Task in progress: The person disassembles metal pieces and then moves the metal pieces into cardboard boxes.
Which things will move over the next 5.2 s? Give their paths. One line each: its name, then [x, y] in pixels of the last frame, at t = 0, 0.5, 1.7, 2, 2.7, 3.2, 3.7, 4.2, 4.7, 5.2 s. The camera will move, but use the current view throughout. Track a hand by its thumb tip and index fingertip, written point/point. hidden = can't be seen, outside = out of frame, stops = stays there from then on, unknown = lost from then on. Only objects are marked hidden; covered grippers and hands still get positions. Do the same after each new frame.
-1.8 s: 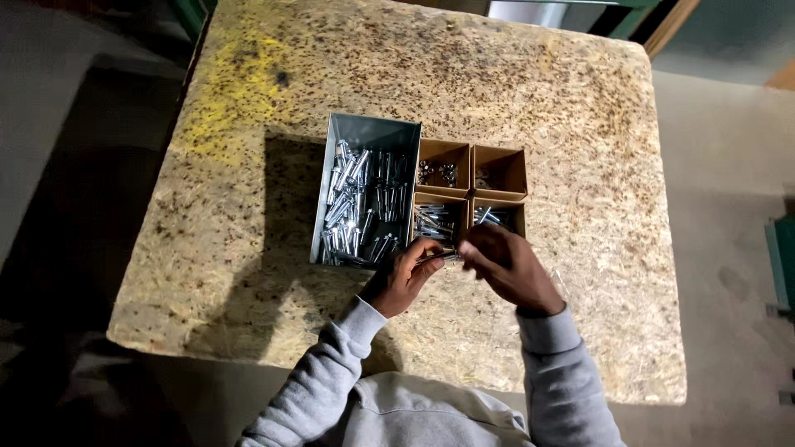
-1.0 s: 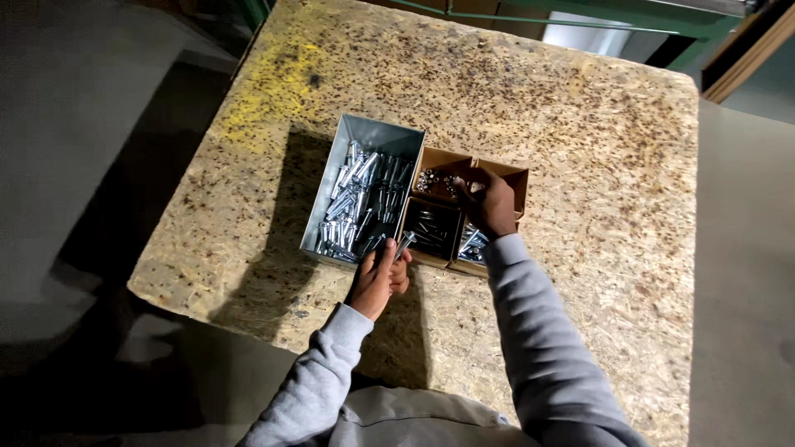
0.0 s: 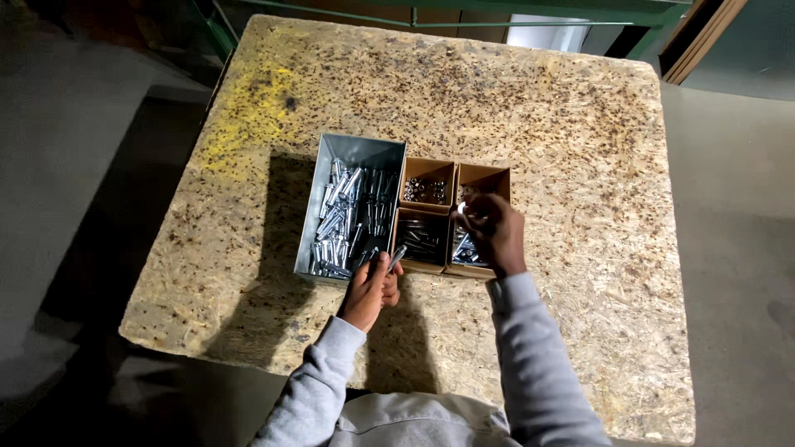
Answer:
steel anchor bolt: [395, 258] [403, 266] [422, 287] [464, 298] hidden hidden hidden hidden hidden hidden
steel anchor bolt: hidden hidden hidden hidden hidden [398, 239] [435, 260] [439, 257] [433, 258] [415, 250]
metal anchor sleeve: hidden hidden hidden hidden hidden hidden [435, 260] [439, 257] [433, 258] [415, 250]
left hand: [386, 252]/[402, 272] [402, 257]/[406, 276] [402, 294]/[409, 286] [370, 260]/[371, 251] [370, 274]/[350, 262] [386, 246]/[396, 237] [430, 264]/[435, 257] [434, 258]/[437, 254] [429, 260]/[435, 259] [417, 255]/[420, 249]
right hand: [450, 214]/[465, 205] [400, 283]/[407, 257] [416, 290]/[411, 283] [511, 272]/[454, 257] [549, 281]/[500, 263] [469, 263]/[460, 271] [451, 275]/[450, 256] [464, 242]/[461, 261] [441, 266]/[443, 256] [441, 247]/[440, 238]

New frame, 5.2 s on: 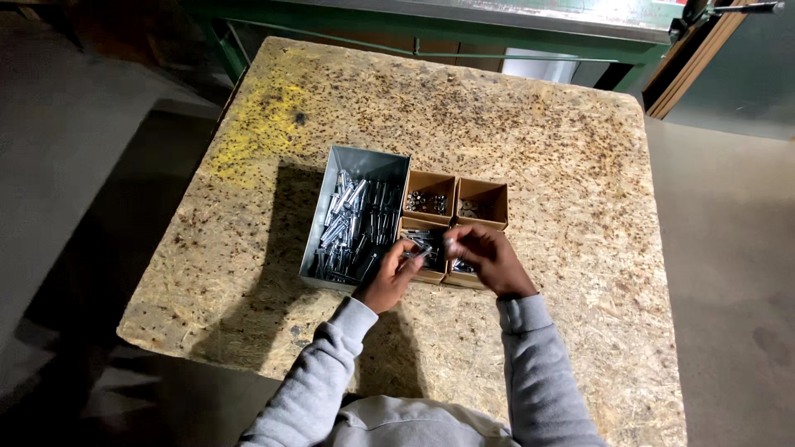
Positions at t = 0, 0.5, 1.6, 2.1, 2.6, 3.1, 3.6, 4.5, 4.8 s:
steel anchor bolt: [420, 255] [417, 249] [421, 252] [407, 250] [408, 250] [522, 231] hidden hidden hidden
metal anchor sleeve: [420, 255] [417, 249] hidden [525, 189] hidden hidden hidden hidden hidden
left hand: [423, 259]/[425, 255] [419, 253]/[421, 247] [425, 253]/[428, 250] [400, 245]/[411, 254] [409, 248]/[410, 242] [381, 234]/[385, 233] [393, 202]/[399, 200] [386, 214]/[379, 216] [366, 187]/[375, 196]
right hand: [448, 249]/[447, 240] [419, 242]/[417, 225] [456, 216]/[457, 219] [529, 205]/[525, 201] [432, 239]/[432, 239] [535, 223]/[529, 233] [494, 252]/[506, 254] [468, 288]/[468, 288] [469, 283]/[468, 286]

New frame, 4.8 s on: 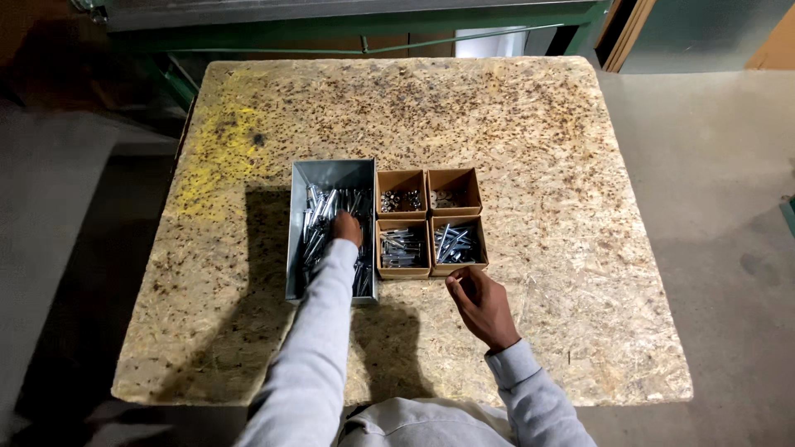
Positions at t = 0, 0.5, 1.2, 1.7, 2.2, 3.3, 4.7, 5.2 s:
steel anchor bolt: hidden [403, 264] [394, 273] [410, 273] [412, 277] [398, 273] [382, 264] [387, 267]
metal anchor sleeve: hidden [403, 264] [390, 274] [407, 273] [411, 277] [396, 273] [382, 264] [389, 265]
left hand: [335, 198]/[346, 204] [385, 272]/[402, 261] [408, 273]/[407, 265] [405, 272]/[410, 280] [406, 269]/[411, 279] [396, 277]/[397, 277] [371, 261]/[377, 260] [378, 264]/[387, 262]
right hand: [450, 276]/[450, 279] [420, 255]/[419, 285] [435, 259]/[430, 290] [436, 281]/[428, 258] [430, 257]/[429, 274] [405, 276]/[405, 267] [434, 222]/[468, 178] [393, 274]/[392, 260]

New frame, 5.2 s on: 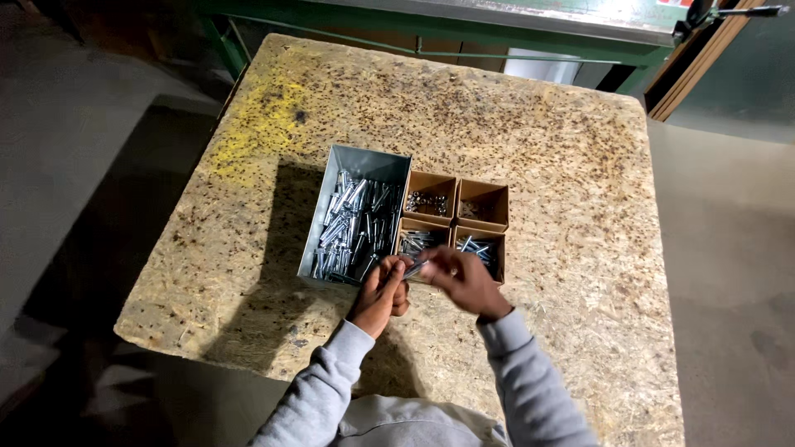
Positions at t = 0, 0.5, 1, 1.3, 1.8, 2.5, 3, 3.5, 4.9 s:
steel anchor bolt: [411, 267] [387, 264] [388, 269] [417, 264] [491, 255] hidden hidden hidden hidden
steel anchor bolt: hidden hidden hidden hidden hidden [442, 282] [444, 271] [446, 258] [437, 266]
metal anchor sleeve: [414, 266] [519, 214] hidden hidden hidden hidden hidden hidden hidden
metal anchor sleeve: hidden hidden hidden hidden hidden [442, 282] [444, 271] [443, 258] [436, 265]
left hand: [403, 263]/[411, 262] [377, 263]/[399, 260] [393, 269]/[393, 267] [387, 257]/[398, 252] [362, 246]/[360, 248] [438, 285]/[444, 277] [424, 270]/[430, 255] [383, 239]/[429, 239] [420, 262]/[427, 255]
right hand: [417, 275]/[417, 262] [515, 236]/[513, 228] [411, 258]/[416, 265] [413, 292]/[410, 288] [489, 274]/[496, 276] [458, 269]/[455, 295] [469, 265]/[465, 280] [491, 251]/[470, 266] [469, 268]/[466, 257]

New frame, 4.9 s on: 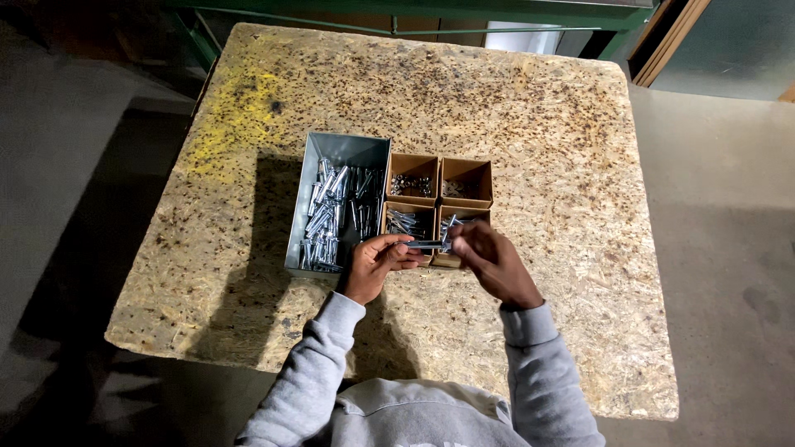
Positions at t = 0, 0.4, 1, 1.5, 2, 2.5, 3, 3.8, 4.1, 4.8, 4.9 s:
steel anchor bolt: [422, 246] [417, 249] [413, 257] [375, 244] [385, 239] [393, 237] [369, 232] hidden hidden hidden hidden
steel anchor bolt: hidden hidden hidden hidden hidden hidden hidden hidden hidden [414, 223] [431, 240]
metal anchor sleeve: [421, 246] [417, 249] [413, 257] [375, 244] [385, 239] [393, 237] [521, 180] hidden hidden hidden hidden
small metal washer: [445, 246] [429, 244] [406, 241] [388, 238] hidden hidden hidden hidden hidden hidden hidden
left hand: [405, 244]/[413, 237] [397, 237]/[412, 254] [401, 243]/[386, 271] [362, 233]/[361, 263] [366, 225]/[368, 257] [370, 227]/[375, 258] [343, 227]/[354, 258] [366, 230]/[373, 244] [343, 215]/[340, 219] [402, 229]/[409, 224] [419, 242]/[424, 234]
right hand: [453, 245]/[450, 235] [440, 254]/[440, 245] [446, 276]/[437, 275] [412, 194]/[434, 179] [415, 243]/[417, 221] [422, 197]/[433, 189] [523, 183]/[512, 172] [491, 202]/[488, 215] [488, 234]/[496, 224] [445, 232]/[441, 258] [449, 227]/[444, 259]

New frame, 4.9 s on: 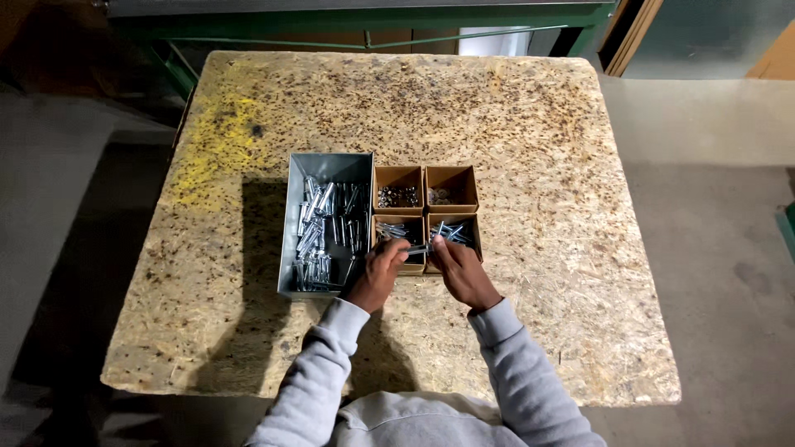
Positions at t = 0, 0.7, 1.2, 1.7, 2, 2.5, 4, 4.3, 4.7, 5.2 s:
steel anchor bolt: [417, 250] [411, 254] [394, 252] [371, 253] [380, 253] [395, 247] [406, 252] [406, 243] [406, 236] [406, 250]
small metal washer: [412, 236] [424, 252] [404, 245] [376, 244] hidden hidden hidden hidden hidden hidden
left hand: [406, 253]/[410, 245] [399, 261]/[402, 251] [383, 255]/[396, 259] [361, 258]/[375, 262] [372, 258]/[378, 261] [389, 252]/[398, 257] [391, 246]/[394, 274] [377, 240]/[397, 238] [390, 242]/[391, 225] [388, 245]/[394, 247]
right hand: [434, 235]/[432, 268] [434, 258]/[435, 240] [445, 238]/[440, 224] [397, 198]/[411, 181] [385, 258]/[377, 237] [444, 199]/[455, 167] [413, 252]/[415, 244] [427, 231]/[421, 238] [424, 229]/[419, 237] [418, 240]/[421, 259]

